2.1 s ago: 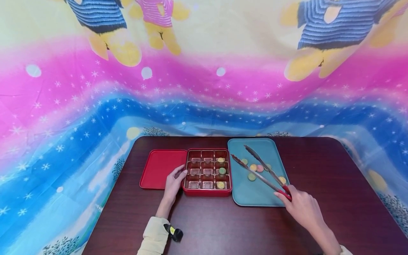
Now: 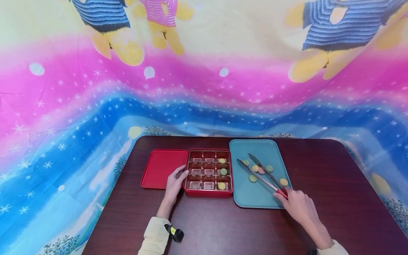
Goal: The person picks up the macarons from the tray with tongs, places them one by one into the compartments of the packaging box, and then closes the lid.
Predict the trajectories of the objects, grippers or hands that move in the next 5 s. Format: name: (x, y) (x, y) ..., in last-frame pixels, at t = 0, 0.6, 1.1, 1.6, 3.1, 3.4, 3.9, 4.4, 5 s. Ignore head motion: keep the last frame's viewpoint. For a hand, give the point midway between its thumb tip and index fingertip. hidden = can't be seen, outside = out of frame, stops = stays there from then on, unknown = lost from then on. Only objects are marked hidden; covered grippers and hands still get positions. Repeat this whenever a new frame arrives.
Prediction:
metal tongs with red handles: (268, 179) (268, 179) (268, 178) (269, 177) (271, 175) (272, 173) (270, 169) (264, 166) (252, 163)
green macaron: (246, 163) (246, 163) (248, 161) (249, 161) (251, 159) (252, 157) (250, 154) (245, 150) (231, 149)
right hand: (284, 200) (283, 197) (282, 195) (285, 197) (289, 197) (290, 196) (289, 191) (280, 188) (266, 181)

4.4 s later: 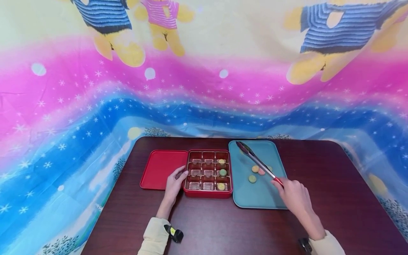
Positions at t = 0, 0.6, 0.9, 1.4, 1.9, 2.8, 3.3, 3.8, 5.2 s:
metal tongs with red handles: (263, 166) (251, 164) (247, 162) (242, 162) (239, 162) (236, 163) (235, 166) (232, 168) (245, 163)
green macaron: (244, 151) (230, 149) (225, 148) (219, 148) (217, 149) (215, 151) (213, 152) (211, 157) (212, 159)
right hand: (279, 188) (265, 182) (259, 175) (256, 178) (254, 179) (251, 180) (249, 181) (246, 183) (257, 176)

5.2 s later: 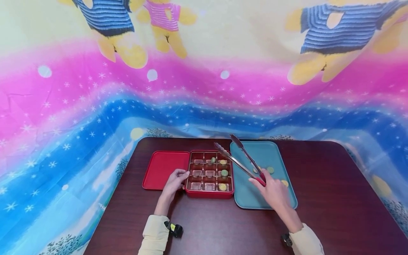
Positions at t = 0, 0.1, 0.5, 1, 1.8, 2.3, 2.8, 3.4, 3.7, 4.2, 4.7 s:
metal tongs with red handles: (247, 164) (249, 164) (258, 165) (268, 167) (279, 177) (286, 187) (291, 191) (293, 192) stops
right hand: (258, 176) (260, 177) (272, 184) (281, 186) (292, 195) (300, 203) (305, 207) (307, 208) stops

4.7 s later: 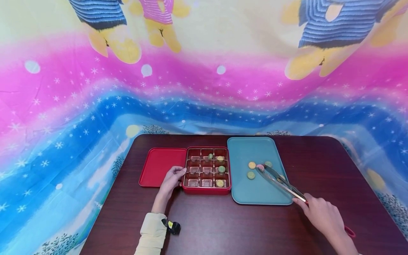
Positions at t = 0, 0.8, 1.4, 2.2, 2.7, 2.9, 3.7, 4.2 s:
metal tongs with red handles: (290, 189) (285, 183) (276, 178) (263, 176) (255, 175) (253, 175) (244, 178) (239, 180)
pink macaron: (260, 167) (256, 160) (246, 155) (233, 155) (225, 156) (223, 157) (214, 161) (209, 163)
right hand: (304, 205) (300, 200) (290, 193) (277, 191) (269, 189) (267, 190) (257, 190) (252, 191)

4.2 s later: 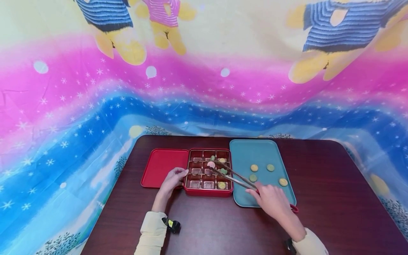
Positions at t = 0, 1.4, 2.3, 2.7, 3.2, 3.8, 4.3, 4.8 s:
metal tongs with red handles: (242, 182) (261, 175) (272, 178) (275, 180) (278, 182) (280, 186) (280, 188) (280, 191)
right hand: (254, 194) (272, 190) (285, 195) (288, 198) (290, 200) (293, 204) (293, 207) (293, 209)

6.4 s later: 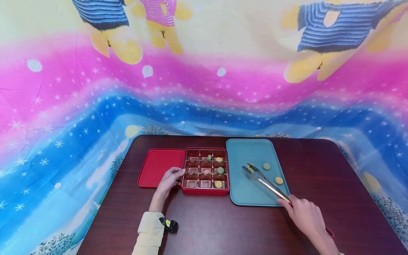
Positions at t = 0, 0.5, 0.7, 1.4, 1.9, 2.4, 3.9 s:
metal tongs with red handles: (275, 188) (264, 182) (261, 181) (254, 179) (247, 181) (239, 184) (232, 191)
green macaron: (251, 171) (241, 163) (238, 162) (229, 159) (220, 161) (213, 169) (206, 178)
right hand: (289, 206) (277, 200) (275, 198) (266, 195) (260, 197) (253, 200) (245, 205)

